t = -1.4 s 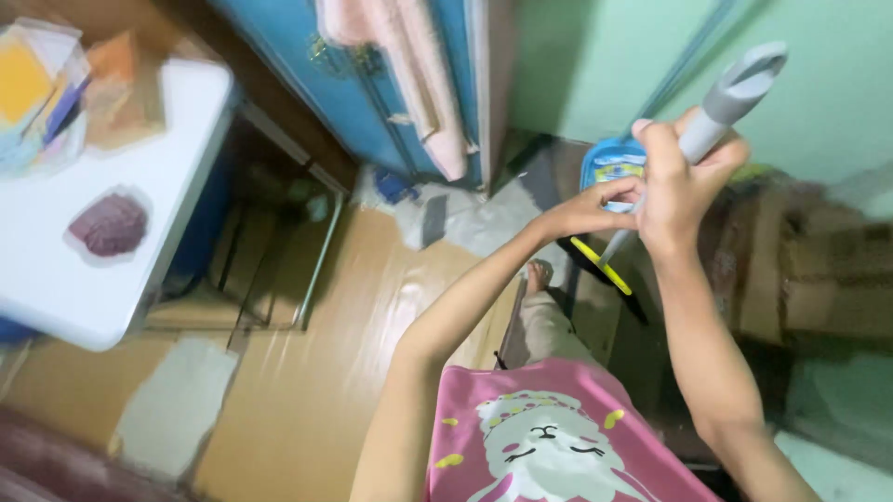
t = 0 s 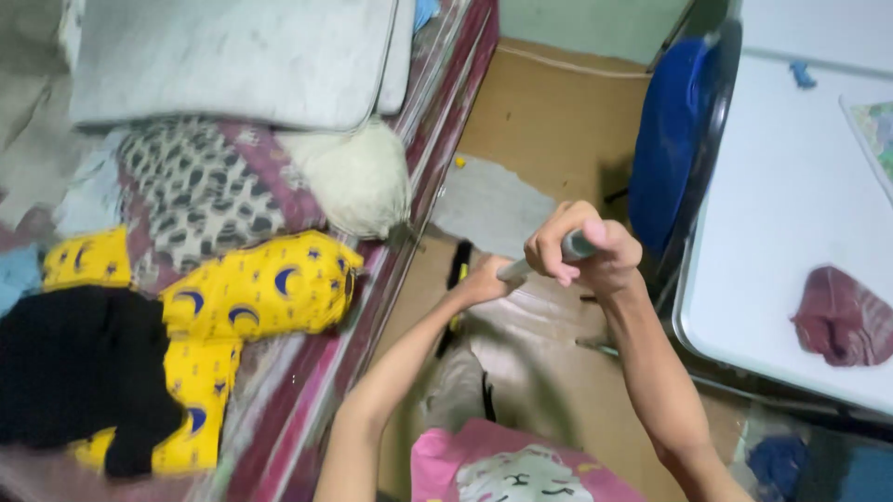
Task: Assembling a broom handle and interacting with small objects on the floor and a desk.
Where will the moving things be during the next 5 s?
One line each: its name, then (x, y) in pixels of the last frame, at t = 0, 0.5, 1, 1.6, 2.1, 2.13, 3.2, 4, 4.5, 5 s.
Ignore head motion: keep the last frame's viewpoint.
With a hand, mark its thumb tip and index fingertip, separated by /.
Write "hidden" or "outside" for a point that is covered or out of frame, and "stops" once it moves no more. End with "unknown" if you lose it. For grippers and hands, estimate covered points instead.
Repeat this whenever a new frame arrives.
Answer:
broom with grey handle and yellow-black head: (511, 272) (544, 57) outside outside outside outside (534, 70) (458, 179) (420, 207) (461, 354)
left hand: (521, 282)/(512, 283) (553, 119)/(565, 103) (531, 16)/(532, 8) (617, 5)/(619, 3) outside outside (577, 57)/(574, 60) (509, 165)/(510, 158) (421, 218)/(432, 218) (506, 302)/(506, 299)
right hand: (603, 228)/(571, 279) outside/(580, 0) outside outside outside outside outside (468, 75)/(470, 97) (359, 196)/(371, 209) (445, 267)/(452, 289)

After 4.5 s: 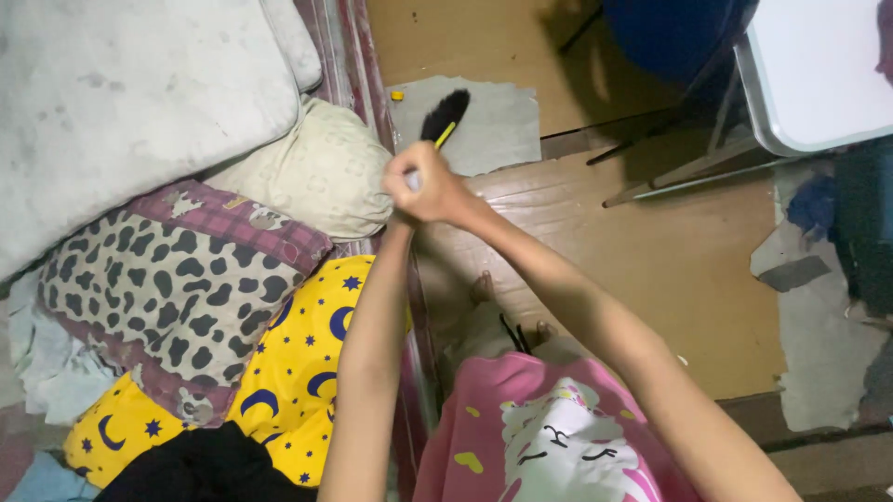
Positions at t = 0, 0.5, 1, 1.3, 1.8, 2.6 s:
broom with grey handle and yellow-black head: (430, 153) (582, 275) (590, 365) (534, 430) (685, 500) outside
left hand: (419, 166)/(428, 158) (587, 198)/(581, 195) (592, 307)/(581, 302) (523, 411)/(534, 400) (698, 415)/(679, 394) outside
right hand: (389, 179)/(410, 186) (556, 200)/(568, 219) (582, 337)/(595, 348) outside outside outside

